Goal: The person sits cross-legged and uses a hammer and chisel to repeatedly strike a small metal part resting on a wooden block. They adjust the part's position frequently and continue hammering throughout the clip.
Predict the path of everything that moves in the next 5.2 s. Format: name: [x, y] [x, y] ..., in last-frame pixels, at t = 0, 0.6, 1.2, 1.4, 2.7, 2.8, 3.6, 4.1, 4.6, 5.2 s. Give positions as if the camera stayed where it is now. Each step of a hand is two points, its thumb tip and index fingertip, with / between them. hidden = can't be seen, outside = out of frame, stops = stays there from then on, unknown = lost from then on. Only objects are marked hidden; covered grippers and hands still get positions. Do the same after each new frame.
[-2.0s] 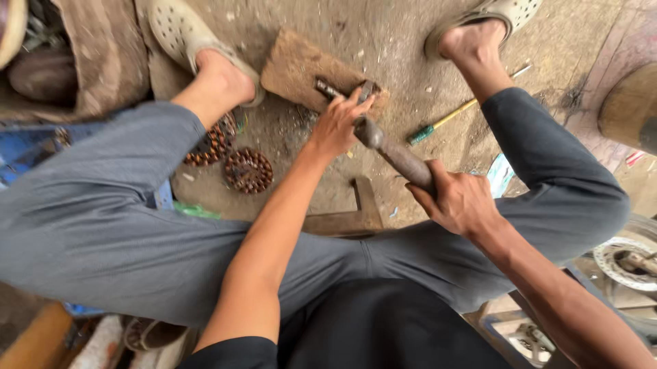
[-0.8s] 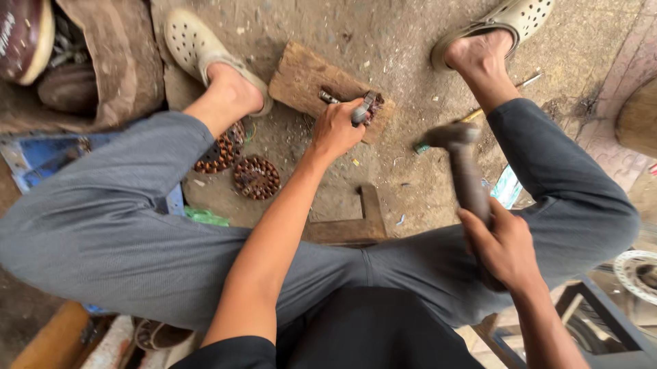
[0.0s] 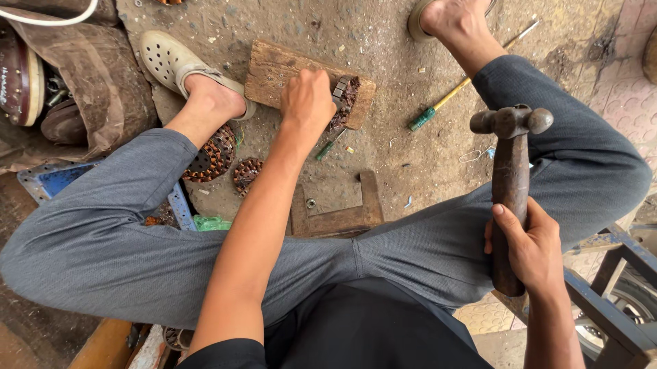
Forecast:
ball-peen hammer with wooden handle: [511, 179] [508, 175] [509, 171] [506, 172] [433, 139] [419, 160] [393, 153] [523, 205] [549, 207] [546, 189]
blue-handled chisel: [315, 85] [296, 77] hidden hidden [355, 115] [355, 116] [360, 106] [332, 102] [329, 89] [298, 89]
left hand: [318, 98]/[317, 92] [293, 82]/[291, 79] [330, 115]/[330, 120] [338, 116]/[339, 122] [349, 122]/[359, 107] [351, 122]/[358, 107] [344, 113]/[356, 103] [344, 103]/[339, 99] [339, 87]/[339, 82] [316, 83]/[311, 77]
right hand: [497, 204]/[496, 213] [498, 197]/[494, 202] [495, 194]/[496, 205] [494, 195]/[496, 206] [415, 180]/[428, 164] [410, 183]/[427, 165] [409, 187]/[427, 168] [508, 231]/[507, 237] [535, 228]/[521, 231] [534, 210]/[520, 215]

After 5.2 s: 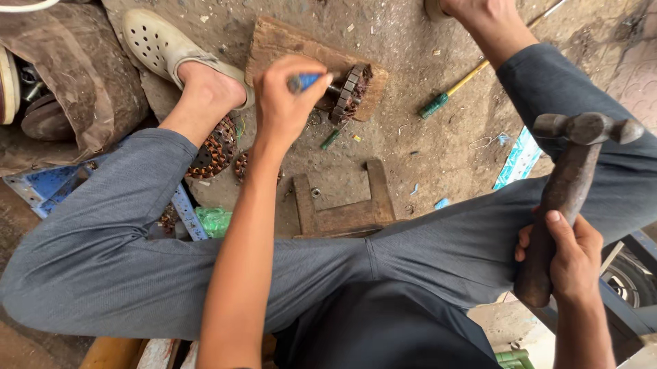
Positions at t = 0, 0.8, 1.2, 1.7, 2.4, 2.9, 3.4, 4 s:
ball-peen hammer with wooden handle: [568, 190] [571, 181] [567, 184] [562, 185] [558, 184] [558, 184] [553, 180] [409, 65]
blue-handled chisel: [307, 82] [334, 114] [332, 98] [329, 76] [340, 107] [321, 99] [294, 92] hidden
motor stator with shaft and copper windings: [349, 94] [349, 94] [353, 81] [351, 96] stops
left hand: [328, 75]/[321, 68] [342, 115]/[343, 105] [350, 110]/[352, 114] [343, 77]/[335, 71] [347, 107]/[338, 103] [318, 96]/[311, 98] [293, 84]/[292, 87] [320, 113]/[312, 97]
right hand: [553, 212]/[536, 214] [561, 204]/[541, 211] [555, 205]/[535, 211] [551, 205]/[534, 207] [546, 203]/[531, 206] [545, 202]/[529, 205] [538, 198]/[526, 205] [405, 88]/[425, 75]

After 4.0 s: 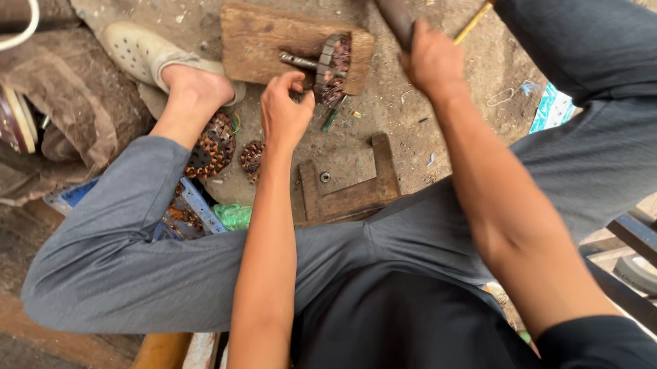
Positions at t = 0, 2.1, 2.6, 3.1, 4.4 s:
ball-peen hammer with wooden handle: [398, 21] [396, 87] stops
left hand: [310, 93]/[299, 77] [330, 88]/[321, 69] [328, 87]/[317, 66] [325, 89]/[315, 66] [333, 100]/[319, 82]
right hand: [399, 48]/[419, 29] [344, 78]/[341, 33] unknown

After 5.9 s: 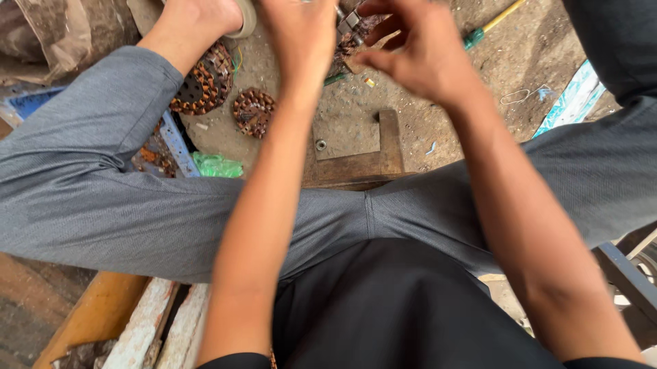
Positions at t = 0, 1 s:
right hand: [364, 55]/[366, 14] outside

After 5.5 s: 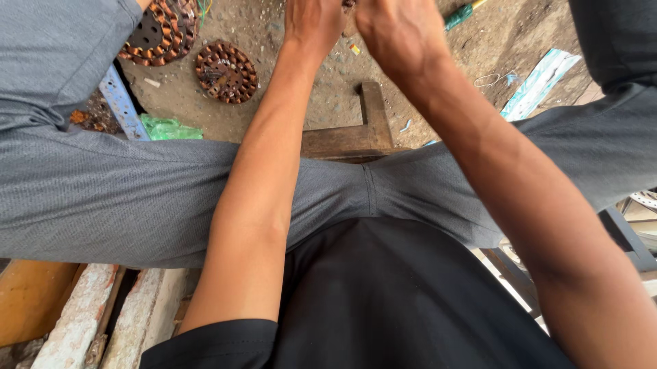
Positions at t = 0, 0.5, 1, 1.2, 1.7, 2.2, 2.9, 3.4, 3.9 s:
ball-peen hammer with wooden handle: hidden outside outside outside outside [434, 48] [443, 54] [408, 41] [441, 35]
blue-handled chisel: hidden hidden outside [343, 23] [339, 22] hidden hidden outside outside
right hand: [384, 13]/[386, 21] outside [351, 12]/outside outside outside [450, 102]/[464, 64] [448, 93]/[458, 65] [417, 91]/[434, 61] [438, 85]/[462, 75]

